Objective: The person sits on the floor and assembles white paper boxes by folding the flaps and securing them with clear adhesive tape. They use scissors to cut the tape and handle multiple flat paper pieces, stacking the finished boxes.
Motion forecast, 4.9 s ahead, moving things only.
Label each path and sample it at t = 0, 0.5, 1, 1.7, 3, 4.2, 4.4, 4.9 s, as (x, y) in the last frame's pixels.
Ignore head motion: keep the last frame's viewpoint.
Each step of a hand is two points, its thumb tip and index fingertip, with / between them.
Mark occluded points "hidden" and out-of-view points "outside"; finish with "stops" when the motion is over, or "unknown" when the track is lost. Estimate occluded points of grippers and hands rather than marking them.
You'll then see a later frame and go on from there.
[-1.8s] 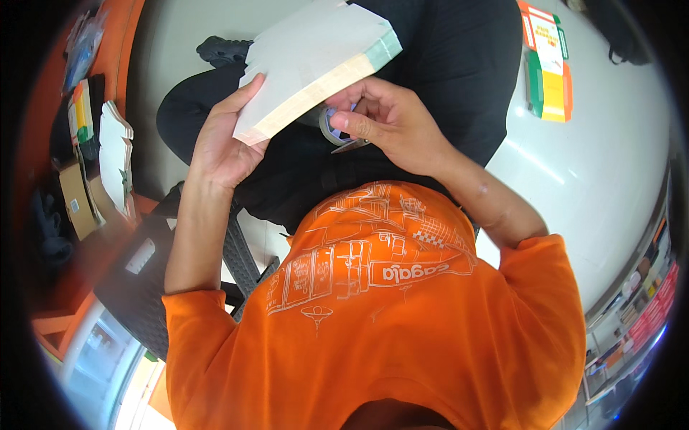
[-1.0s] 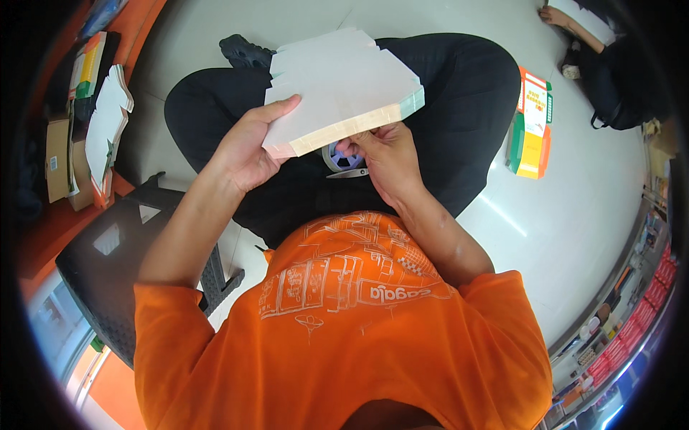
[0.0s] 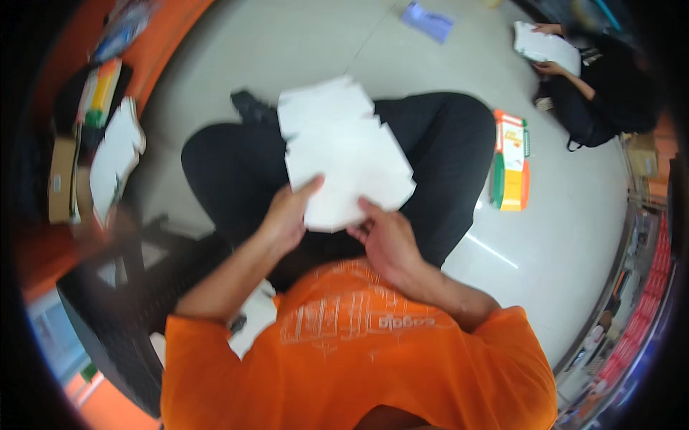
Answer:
stack of white flat box blanks: (341, 154) (341, 116) (424, 10) (499, 39) (494, 47) stops
clear tape roll with purple core: (343, 206) (343, 206) (343, 206) (343, 206) (343, 206) (341, 204) (344, 201) (352, 94)
left hand: (320, 177)/(325, 177) (323, 149)/(317, 134) (402, 40)/(401, 58) (195, 126)/(196, 133) (178, 148)/(199, 147) (337, 204)/(325, 186) (337, 202)/(333, 188) (334, 81)/(334, 75)
right hand: (364, 197)/(359, 195) (373, 177)/(361, 173) (478, 52)/(467, 48) (513, 60)/(512, 63) (452, 118)/(462, 98) (403, 114)/(423, 99) (405, 113)/(424, 98) (371, 80)/(359, 92)

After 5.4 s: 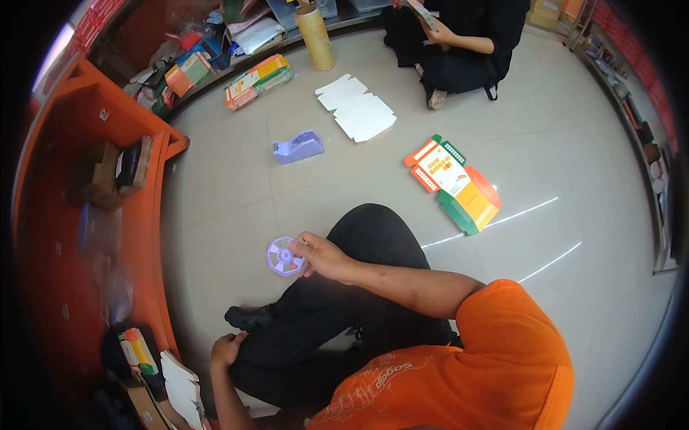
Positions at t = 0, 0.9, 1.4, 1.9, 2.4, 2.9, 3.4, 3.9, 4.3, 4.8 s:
clear tape roll with purple core: (285, 256) (297, 238) (308, 233) (319, 228) (294, 227) (289, 228) (276, 246) (270, 269) (271, 274) (289, 278)
black-handled scissors: hidden hidden hidden hidden (321, 322) (309, 303) (308, 310) stops
left hand: (247, 334)/(237, 338) (296, 359)/(271, 327) (346, 354)/(341, 343) (369, 342)/(363, 327) (311, 319)/(315, 321) (297, 306)/(299, 317) (276, 294)/(265, 287) (269, 287)/(246, 266) (259, 285)/(245, 273) (267, 282)/(267, 275)
right hand: (291, 243)/(292, 252) (308, 223)/(300, 235) (310, 206)/(299, 213) (310, 208)/(299, 215) (305, 215)/(298, 211) (301, 223)/(298, 220) (291, 260)/(290, 242) (295, 281)/(285, 264) (294, 286)/(287, 268) (293, 290)/(289, 272)

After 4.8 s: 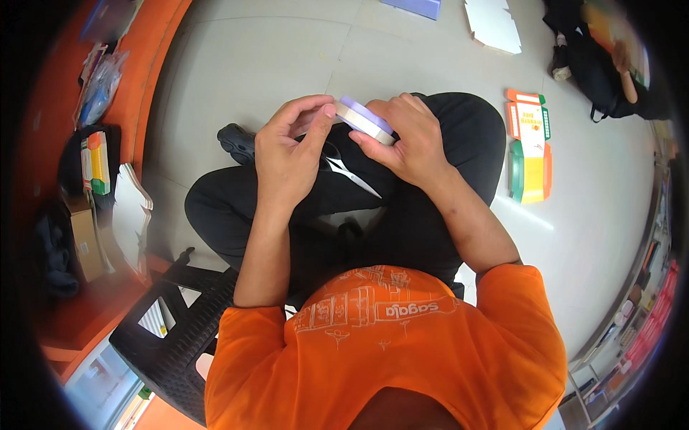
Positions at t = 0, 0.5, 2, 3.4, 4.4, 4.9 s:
clear tape roll with purple core: (365, 119) (358, 129) (367, 130) (379, 125) (383, 121) (388, 119)
left hand: (330, 108)/(328, 100) (342, 111)/(341, 104) (326, 125)/(346, 123) (348, 141)/(361, 124) (368, 150)/(366, 118) (365, 154)/(367, 129)
right hand: (355, 137)/(368, 112) (355, 148)/(356, 116) (376, 138)/(375, 115) (393, 123)/(387, 96) (402, 109)/(388, 90) (400, 110)/(386, 90)

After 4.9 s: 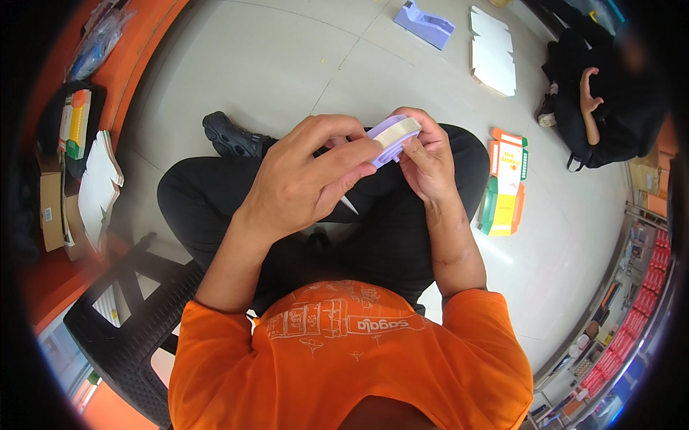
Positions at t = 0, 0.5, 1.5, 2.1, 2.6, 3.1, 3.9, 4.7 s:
clear tape roll with purple core: (391, 141) (373, 153) (363, 159) (357, 155) (359, 168) (365, 188) (377, 185) (359, 182)
left hand: (363, 171)/(374, 148) (355, 172)/(351, 151) (338, 166)/(332, 150) (325, 155)/(326, 150) (333, 182)/(327, 167) (327, 199)/(336, 151) (338, 196)/(351, 182) (332, 192)/(355, 178)
right hand: (401, 134)/(391, 112) (390, 136)/(378, 121) (380, 124)/(367, 124) (367, 161)/(368, 145) (350, 173)/(377, 182) (378, 216)/(402, 181) (386, 193)/(385, 167) (381, 182)/(375, 161)

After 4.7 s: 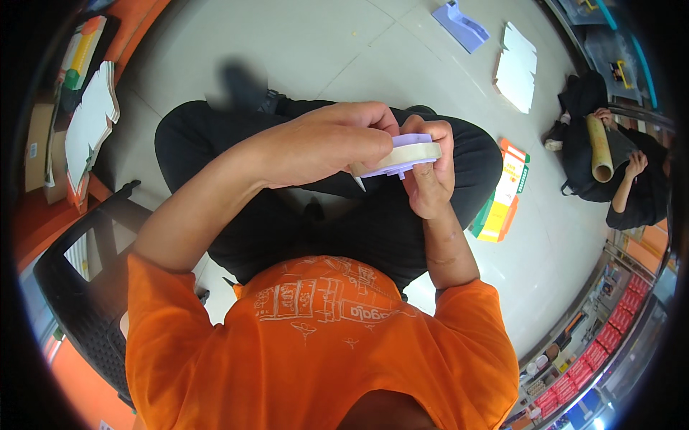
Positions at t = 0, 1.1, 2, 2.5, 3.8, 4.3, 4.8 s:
clear tape roll with purple core: (398, 156) (392, 146) (403, 135) (396, 138) (387, 144) (379, 139) (378, 141)
left hand: (374, 159)/(392, 151) (371, 147)/(388, 143) (370, 129)/(387, 104) (372, 136)/(381, 118) (360, 129)/(366, 117) (345, 120)/(345, 103) (355, 129)/(352, 118)
right hand: (422, 160)/(414, 140) (411, 142)/(403, 131) (427, 119)/(409, 115) (419, 118)/(395, 111) (405, 118)/(373, 113) (395, 118)/(369, 119) (390, 119)/(364, 120)

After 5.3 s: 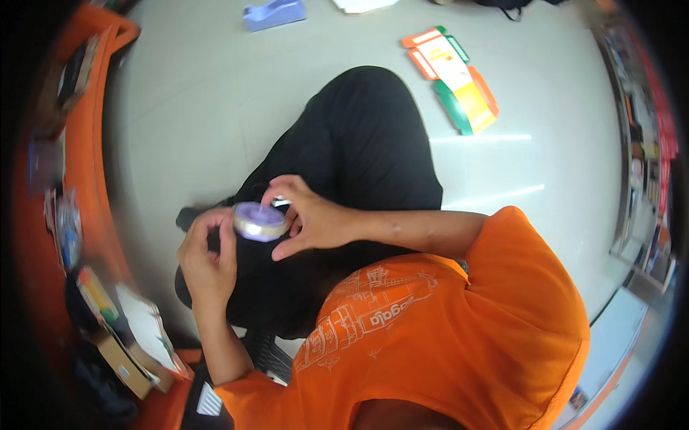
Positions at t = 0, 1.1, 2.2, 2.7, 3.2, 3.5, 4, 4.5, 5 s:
clear tape roll with purple core: (259, 221) (213, 205) (193, 217) (196, 209) (196, 218) (194, 218) (169, 230) (160, 305) (219, 253)
orange, green and yellow printed box blanks: (451, 80) (451, 80) (453, 84) (452, 72) (448, 76) (445, 73) (421, 26) (257, 211) (267, 230)
left hand: (225, 219)/(225, 216) (171, 214)/(176, 223) (147, 239)/(154, 241) (147, 226)/(156, 231) (150, 235)/(159, 240) (152, 238)/(160, 239) (136, 242)/(141, 244) (104, 293)/(112, 287) (176, 240)/(181, 244)
right hand: (277, 246)/(269, 202) (465, 81)/(488, 71) (467, 87)/(471, 85) (476, 85)/(488, 76) (473, 88)/(483, 83) (472, 87)/(478, 81) (502, 81)/(500, 52) (283, 202)/(271, 184) (290, 215)/(277, 200)

